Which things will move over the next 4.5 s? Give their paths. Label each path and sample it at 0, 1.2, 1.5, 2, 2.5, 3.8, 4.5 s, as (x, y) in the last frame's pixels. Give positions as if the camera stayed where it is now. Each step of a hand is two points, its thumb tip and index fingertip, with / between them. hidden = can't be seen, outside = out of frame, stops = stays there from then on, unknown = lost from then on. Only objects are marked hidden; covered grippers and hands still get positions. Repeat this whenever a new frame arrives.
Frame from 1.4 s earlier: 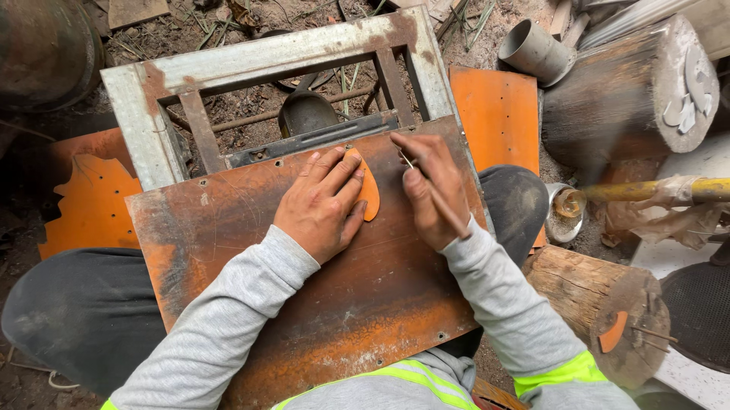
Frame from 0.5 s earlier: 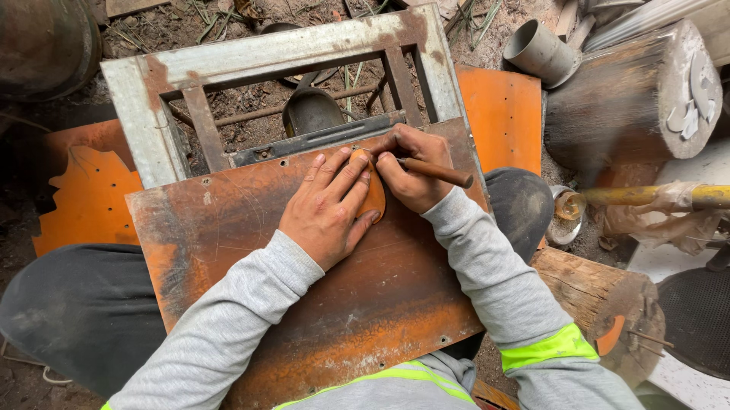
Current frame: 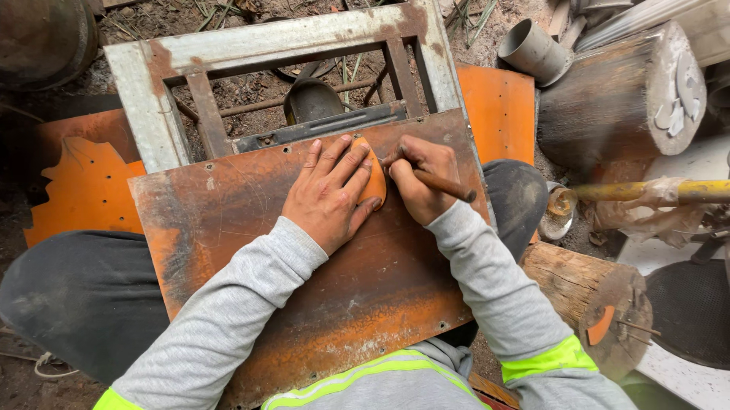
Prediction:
wooden-handled scriber: (435, 181) (430, 256) (412, 247) (408, 242) (412, 240) (393, 119) (373, 129)
left hand: (373, 203)/(367, 160) (363, 191)/(366, 162) (364, 190)/(364, 166) (362, 188)/(368, 159) (363, 190)/(368, 158) (409, 209)/(393, 180) (413, 212)/(405, 197)
right hand: (400, 160)/(395, 166) (397, 232)/(387, 221) (378, 223)/(376, 215) (373, 218)/(371, 211) (373, 216)/(375, 209) (358, 140)/(379, 151) (349, 154)/(372, 165)

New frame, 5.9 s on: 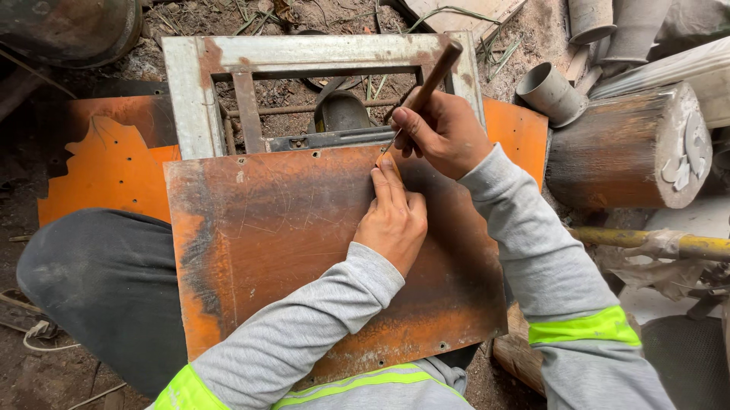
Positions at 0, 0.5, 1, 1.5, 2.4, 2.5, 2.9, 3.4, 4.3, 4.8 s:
small curved orange template: (389, 171) (385, 166) (386, 166) (388, 166) (380, 176) (349, 194) (270, 230) (258, 226) (419, 171) (410, 171)
wooden-handled scriber: (421, 98) (399, 93) (402, 97) (432, 107) (492, 127) (510, 157) (501, 223) (482, 233) (440, 220) (427, 223)
rusty orange rectangular metal sheet: (338, 256) (338, 256) (338, 256) (338, 256) (338, 256) (338, 256) (331, 250) (328, 254) (317, 253) (317, 253)
left hand: (408, 208)/(392, 189) (409, 207)/(395, 192) (405, 205)/(394, 191) (405, 205)/(395, 190) (383, 210)/(383, 200) (348, 234)/(349, 203) (272, 267)/(255, 240) (232, 232)/(232, 220) (340, 89)/(351, 90) (378, 146)/(395, 138)
right hand: (398, 114)/(400, 123) (380, 113)/(390, 122) (382, 116)/(389, 119) (408, 115)/(408, 126) (463, 123)/(454, 122) (480, 150)/(474, 144) (503, 201)/(501, 186) (477, 210)/(479, 214) (421, 200)/(418, 175) (404, 213)/(407, 174)

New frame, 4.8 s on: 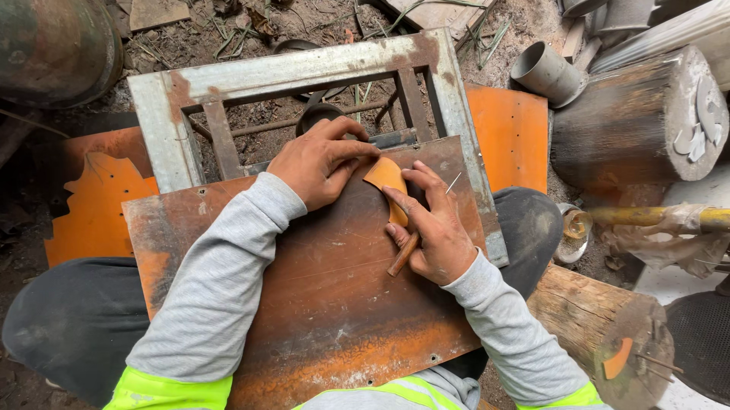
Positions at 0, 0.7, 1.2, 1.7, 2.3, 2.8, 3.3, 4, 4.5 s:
left hand: (356, 164)/(373, 154) (366, 174)/(382, 155) (367, 170)/(383, 154) (363, 160)/(379, 146) (361, 172)/(371, 161) (356, 157)/(368, 147) (364, 170)/(370, 160) (364, 170)/(370, 159) (350, 144)/(360, 133)

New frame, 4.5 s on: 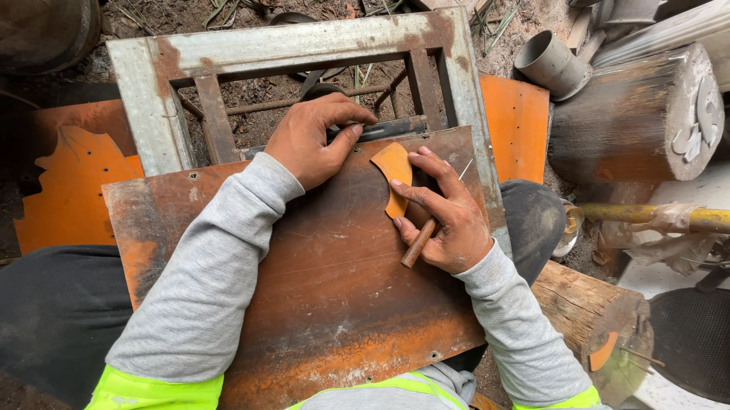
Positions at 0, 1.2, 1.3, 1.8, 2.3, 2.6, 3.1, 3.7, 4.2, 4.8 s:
wooden-handled scriber: (429, 227) (490, 157) (486, 149) (433, 208) (429, 208) (430, 208) (514, 173) (471, 149) (457, 165) (463, 217)
left hand: (357, 130)/(368, 119) (398, 217)/(397, 172) (397, 218)/(398, 172) (397, 218)/(396, 173) (394, 220)/(396, 172) (394, 219)/(395, 172) (391, 213)/(394, 172) (399, 216)/(398, 172) (399, 215)/(394, 180) (397, 214)/(396, 172)
right hand: (399, 223)/(394, 186) (464, 131)/(439, 129) (441, 128)/(430, 131) (409, 196)/(412, 166) (404, 209)/(408, 174) (403, 210)/(407, 173) (460, 145)/(439, 136) (425, 138)/(415, 138) (420, 143)/(414, 142) (433, 186)/(423, 186)

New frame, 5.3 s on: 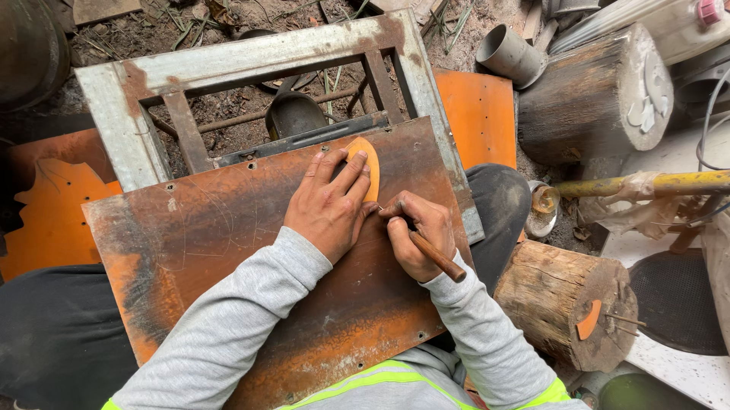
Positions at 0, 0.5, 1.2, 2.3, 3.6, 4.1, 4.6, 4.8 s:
small curved orange template: (368, 166) (366, 159) (347, 151) (360, 150) (360, 146) (358, 149) (363, 160) (361, 159)
wooden-handled scriber: (427, 247) (449, 201) (377, 83) (402, 81) (380, 201) (380, 193) (381, 209) (381, 210)
left hand: (370, 204)/(365, 166) (368, 203)/(367, 170) (379, 201)/(369, 170) (378, 198)/(370, 168) (354, 198)/(340, 133) (367, 210)/(342, 135) (358, 210)/(339, 137) (359, 207)/(340, 138)
right hand: (399, 216)/(389, 215) (405, 195)/(398, 189) (358, 126)/(350, 125) (373, 120)/(373, 118) (353, 182)/(348, 168) (359, 179)/(355, 171) (364, 193)/(370, 197) (363, 197)/(368, 201)

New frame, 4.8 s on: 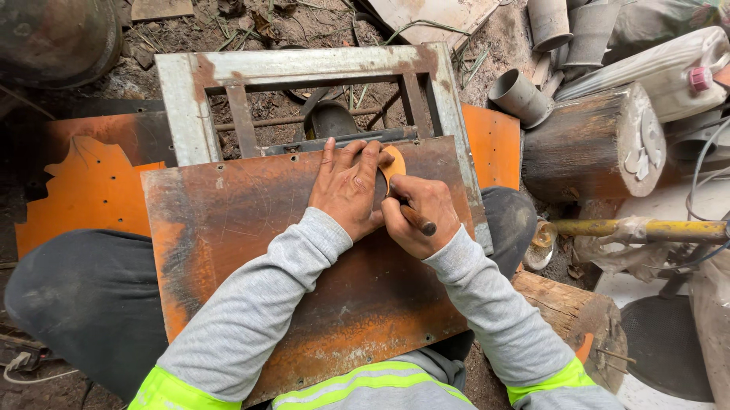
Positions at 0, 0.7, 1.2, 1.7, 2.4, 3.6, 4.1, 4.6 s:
small curved orange template: (394, 166) (399, 176) (399, 175) (423, 187) (389, 167) (469, 190) (434, 180) (431, 172)
wooden-handled scriber: (411, 213) (440, 250) (439, 245) (495, 241) (409, 187) (488, 216) (466, 200) (446, 203)
rusty orange rectangular metal sheet: (316, 257) (316, 257) (316, 257) (316, 257) (316, 257) (332, 253) (329, 246) (324, 244)
left hand: (385, 210)/(378, 144) (386, 193)/(395, 173) (387, 197)/(397, 175) (410, 208)/(419, 185) (104, 342)/(98, 330) (162, 219)/(109, 190) (376, 143)/(382, 122) (405, 107)/(417, 94)
right hand: (396, 199)/(400, 203) (414, 232)/(409, 224) (413, 223)/(410, 217) (458, 219)/(448, 220) (384, 178)/(405, 157) (470, 202)/(478, 189) (461, 192)/(461, 166) (421, 203)/(437, 167)

